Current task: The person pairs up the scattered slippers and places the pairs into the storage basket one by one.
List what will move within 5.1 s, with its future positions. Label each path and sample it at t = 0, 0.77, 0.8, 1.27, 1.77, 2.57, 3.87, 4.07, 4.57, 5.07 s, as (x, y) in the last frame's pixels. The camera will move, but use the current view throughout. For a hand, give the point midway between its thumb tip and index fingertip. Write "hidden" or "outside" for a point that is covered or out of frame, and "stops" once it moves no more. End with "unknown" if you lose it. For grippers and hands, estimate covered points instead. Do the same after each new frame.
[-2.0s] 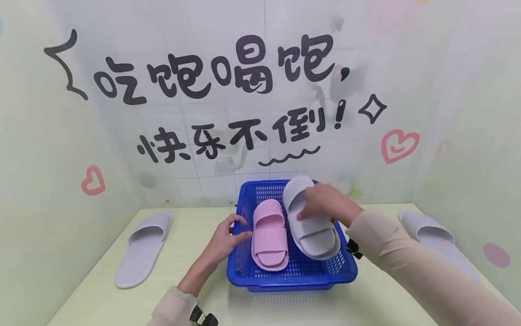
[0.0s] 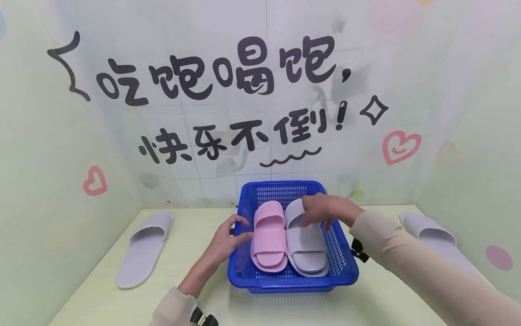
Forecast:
pale lavender slipper: (146, 249) (146, 249) (146, 249) (146, 249) (148, 251) (162, 257) (177, 242) (183, 231) (205, 209) (245, 206)
pale lavender slipper: (440, 244) (440, 244) (440, 244) (440, 244) (439, 252) (397, 258) (389, 247) (390, 231) (376, 204) (350, 207)
left hand: (243, 229) (229, 211) (226, 210) (161, 215) (143, 233) (153, 240) (160, 239) (165, 231) (187, 213) (219, 210)
right hand: (295, 218) (326, 203) (330, 202) (399, 211) (412, 228) (403, 243) (397, 242) (397, 232) (384, 207) (359, 206)

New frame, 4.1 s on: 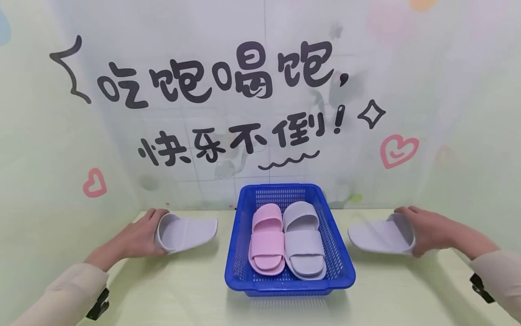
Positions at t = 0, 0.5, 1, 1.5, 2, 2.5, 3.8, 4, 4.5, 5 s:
pale lavender slipper: (181, 233) (202, 211) (241, 208) (255, 213) (255, 216) (255, 215) (256, 217) (257, 220) stops
pale lavender slipper: (386, 235) (372, 207) (344, 210) (332, 213) (325, 216) (321, 216) (317, 221) stops
left hand: (163, 233) (185, 215) (217, 212) (227, 216) (229, 218) (223, 218) (228, 220) (229, 221) stops
right hand: (395, 235) (381, 210) (356, 209) (348, 213) (343, 215) (338, 217) (334, 221) stops

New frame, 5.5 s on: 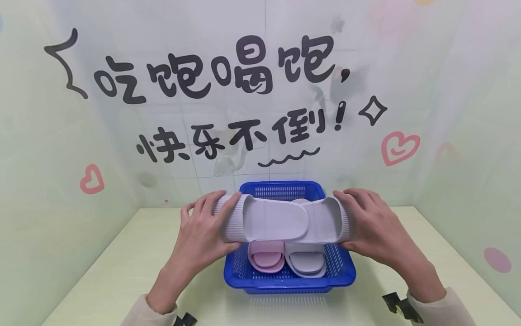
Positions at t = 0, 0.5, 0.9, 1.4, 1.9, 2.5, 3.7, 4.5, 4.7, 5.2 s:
pale lavender slipper: (262, 219) (263, 220) (266, 220) (267, 221) (269, 222) (271, 222) (275, 224) stops
pale lavender slipper: (317, 221) (319, 222) (321, 222) (322, 222) (325, 223) (326, 223) stops
left hand: (234, 221) (237, 221) (238, 222) (240, 223) (243, 224) (245, 225) (248, 226) (250, 228) stops
right hand: (329, 220) (328, 220) (327, 221) (326, 222) (324, 223) (323, 223) (319, 224) (319, 226) (318, 225) (315, 225)

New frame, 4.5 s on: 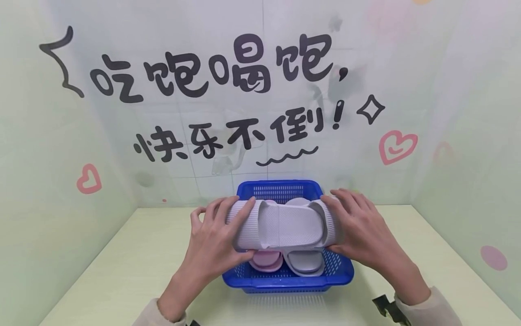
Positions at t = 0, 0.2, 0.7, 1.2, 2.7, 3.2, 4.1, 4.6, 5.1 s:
right hand: (317, 225) (316, 224) (313, 224) (309, 232) (312, 225) stops

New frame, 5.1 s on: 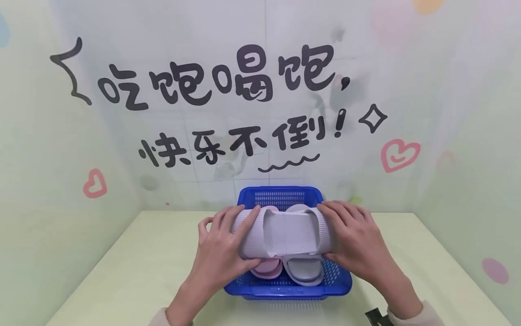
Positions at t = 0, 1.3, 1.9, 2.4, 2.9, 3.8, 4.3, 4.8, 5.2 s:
right hand: (314, 232) (310, 234) (309, 235) (308, 236) (308, 236) (306, 237) stops

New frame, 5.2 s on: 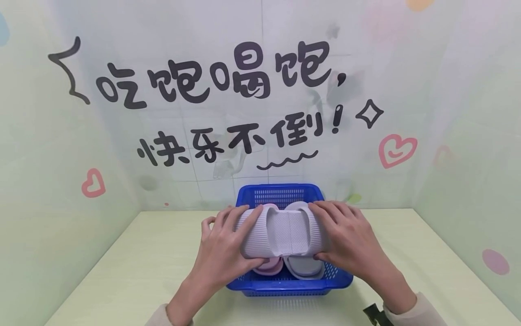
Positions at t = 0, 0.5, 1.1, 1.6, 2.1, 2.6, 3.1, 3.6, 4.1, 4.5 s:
pale lavender slipper: (315, 232) (314, 233) (313, 233) (312, 233) (310, 234) (309, 235) (308, 236) stops
left hand: (258, 235) (260, 236) (261, 236) (261, 236) (262, 236) (262, 237) (264, 239) stops
right hand: (303, 233) (302, 233) (301, 234) (300, 234) (299, 235) (297, 236) (297, 238) stops

